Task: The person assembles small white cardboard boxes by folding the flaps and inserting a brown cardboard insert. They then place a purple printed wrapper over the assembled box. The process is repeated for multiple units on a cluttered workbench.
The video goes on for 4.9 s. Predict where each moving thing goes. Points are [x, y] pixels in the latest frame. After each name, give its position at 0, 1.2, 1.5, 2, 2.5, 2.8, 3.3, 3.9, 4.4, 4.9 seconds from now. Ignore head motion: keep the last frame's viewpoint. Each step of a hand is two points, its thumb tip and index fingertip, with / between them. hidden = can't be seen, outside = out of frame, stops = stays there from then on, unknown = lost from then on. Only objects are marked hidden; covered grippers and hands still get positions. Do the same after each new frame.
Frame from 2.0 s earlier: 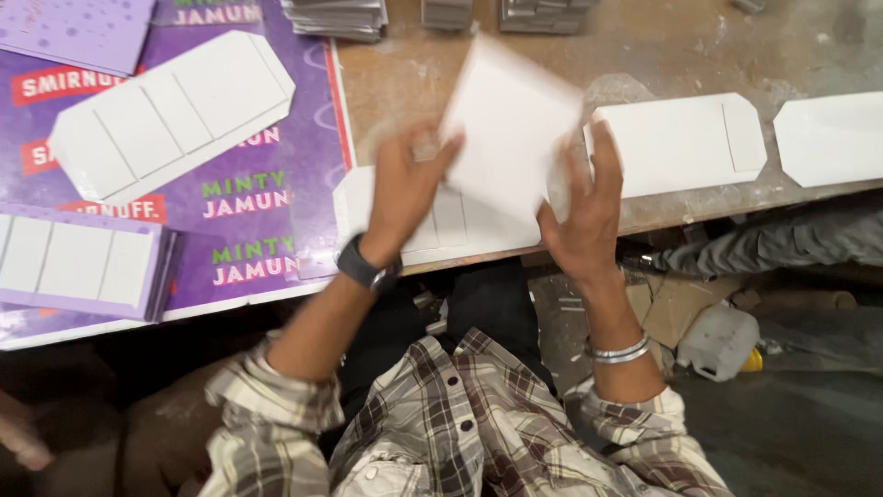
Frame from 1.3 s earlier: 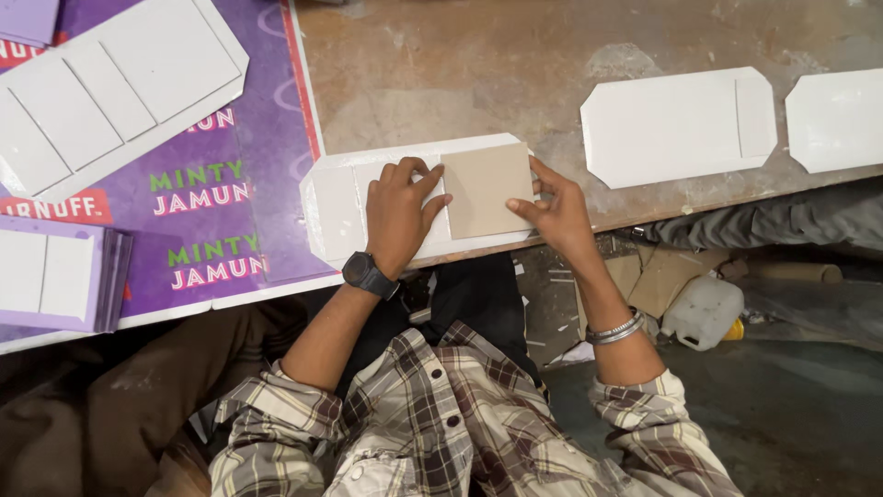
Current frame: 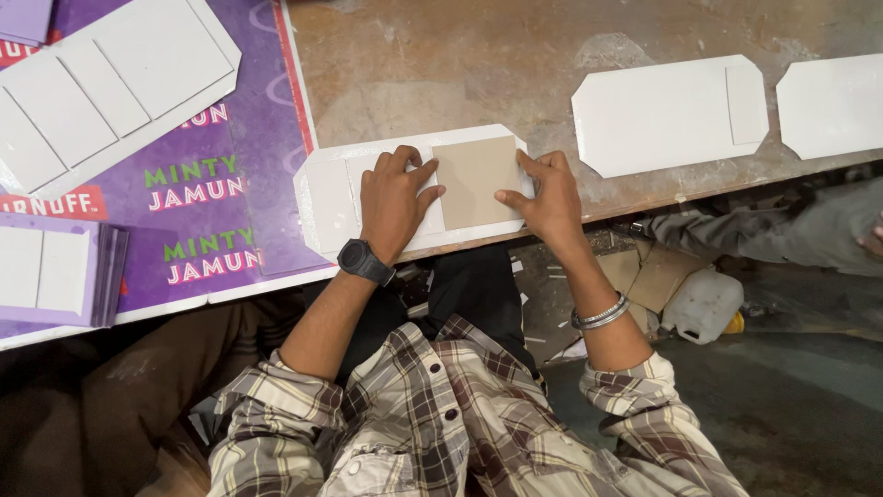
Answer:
brown square cardboard insert: [477, 182] [474, 179] [473, 179] [473, 177] [497, 172] [485, 175] [453, 186] [324, 143] [227, 142] [227, 142]
white and purple wrapper sheet: [411, 193] [411, 193] [411, 193] [411, 193] [430, 190] [417, 193] [392, 195] [251, 139] [152, 119] [152, 119]
white and purple wrapper sheet: [671, 116] [671, 116] [671, 116] [671, 116] [671, 116] [671, 116] [671, 116] [671, 116] [699, 118] [792, 97]
left hand: [443, 191]/[436, 164] [438, 188]/[433, 162] [438, 186]/[432, 161] [435, 187]/[430, 162] [444, 206]/[435, 146] [403, 186]/[389, 128] [333, 181]/[333, 88] [168, 112]/[182, 31] [107, 17]/outside [477, 189]/[495, 93]
right hand: [495, 198]/[519, 155] [499, 189]/[509, 159] [499, 189]/[509, 164] [500, 185]/[514, 156] [517, 178]/[548, 165] [513, 175]/[546, 152] [490, 197]/[526, 156] [555, 168]/[572, 144] [556, 139]/[604, 118] [782, 75]/[813, 40]

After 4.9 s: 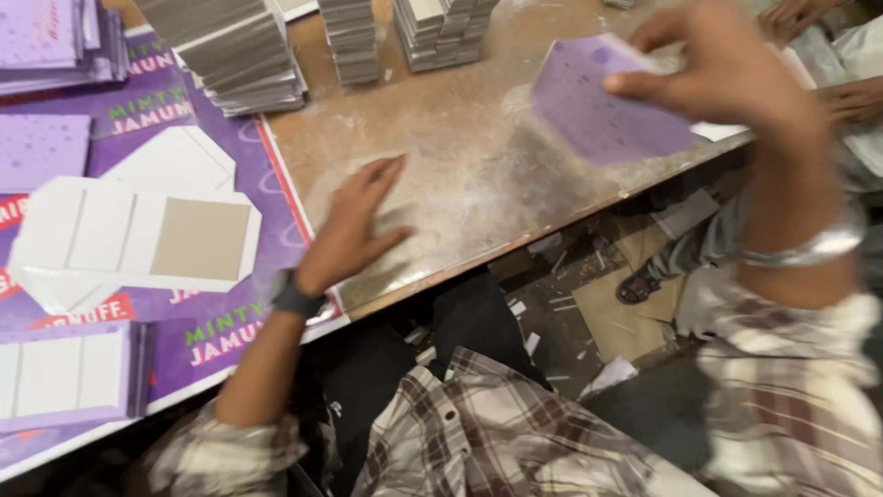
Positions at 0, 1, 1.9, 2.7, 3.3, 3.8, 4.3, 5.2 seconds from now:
white and purple wrapper sheet: [614, 104] [411, 236] [400, 227] stops
left hand: [411, 237]/[400, 158] [366, 284]/[350, 257] [371, 277]/[353, 258] [365, 268]/[347, 252] [369, 279]/[348, 257] [368, 273]/[343, 244] [360, 263]/[335, 210] [374, 247]/[351, 220]
right hand: [614, 88]/[631, 57] [398, 269]/[402, 236] [383, 273]/[380, 239] [378, 260]/[376, 228] [387, 254]/[383, 230] [377, 163]/[392, 124] unknown

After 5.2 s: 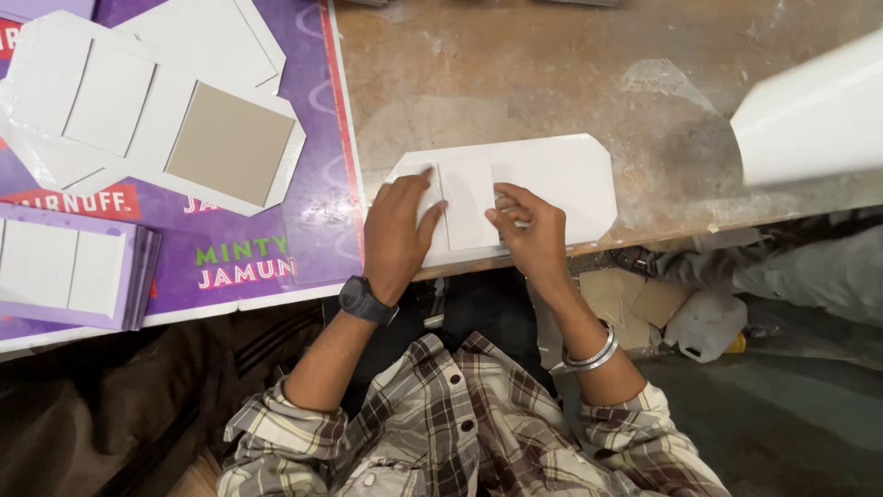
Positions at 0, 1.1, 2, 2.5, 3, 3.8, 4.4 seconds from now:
left hand: [443, 205]/[427, 166] [446, 207]/[441, 178] [443, 207]/[438, 178] [417, 178]/[415, 140] [480, 215]/[447, 152] [476, 213]/[473, 183] [475, 213]/[473, 182]
right hand: [487, 213]/[496, 187] [474, 221]/[489, 185] [490, 195]/[513, 163] outside [501, 228]/[514, 179] [497, 216]/[504, 189] [498, 216]/[505, 186]

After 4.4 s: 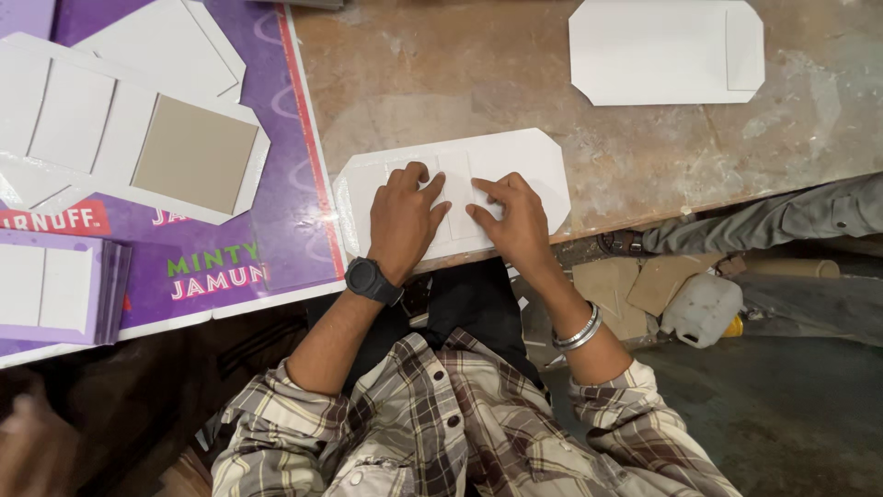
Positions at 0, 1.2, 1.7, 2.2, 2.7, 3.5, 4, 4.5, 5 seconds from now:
left hand: [445, 207]/[441, 176] outside [475, 191]/[466, 159] [475, 200]/[468, 167] [473, 203]/[466, 170] [479, 196]/[472, 164] [481, 194]/[474, 161] [459, 178]/[454, 139] [305, 175]/[281, 130]
right hand: [468, 209]/[474, 179] [522, 195]/[546, 156] [543, 193]/[559, 147] [537, 193]/[549, 147] [529, 201]/[546, 153] [542, 194]/[550, 157] [545, 190]/[550, 158] [542, 188]/[550, 154] [539, 187]/[561, 150]

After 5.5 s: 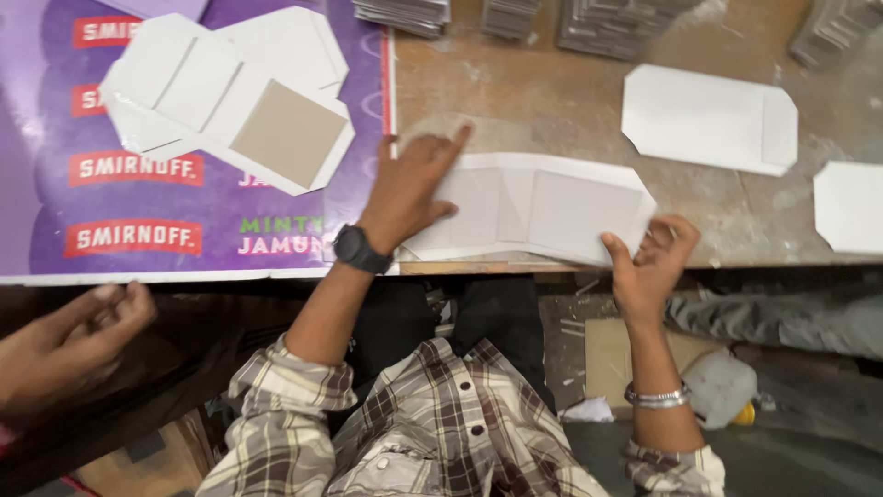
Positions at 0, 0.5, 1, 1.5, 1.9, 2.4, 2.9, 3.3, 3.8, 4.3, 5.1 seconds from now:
white and purple wrapper sheet: [524, 207] [502, 213] [486, 206] [481, 209] [478, 212] [475, 214] [475, 212] [483, 218] stops
white rectangular cardboard panel: [473, 206] [460, 210] [454, 207] [450, 212] [448, 218] [447, 220] [448, 219] stops
narrow white cardboard strip: [515, 207] [502, 213] [493, 208] [490, 209] [488, 211] [487, 212] [486, 211] [493, 217] stops
white square cardboard insert: [584, 215] [565, 217] [547, 205] [545, 202] [542, 203] [540, 201] [539, 200] [547, 212] stops
left hand: [455, 213]/[466, 126] [435, 186]/[468, 128] [415, 174]/[457, 128] [410, 179]/[454, 130] [413, 187]/[448, 134] [414, 189]/[445, 140] [412, 188]/[445, 140] [419, 193]/[456, 137] [417, 186]/[452, 136] stops
right hand: [607, 236]/[663, 218] [584, 230]/[633, 193] [583, 221]/[622, 204] [586, 216]/[624, 199] [587, 214]/[624, 197] [589, 212]/[625, 194] [591, 212]/[626, 195] [584, 213]/[636, 184] [577, 216]/[634, 181] stops

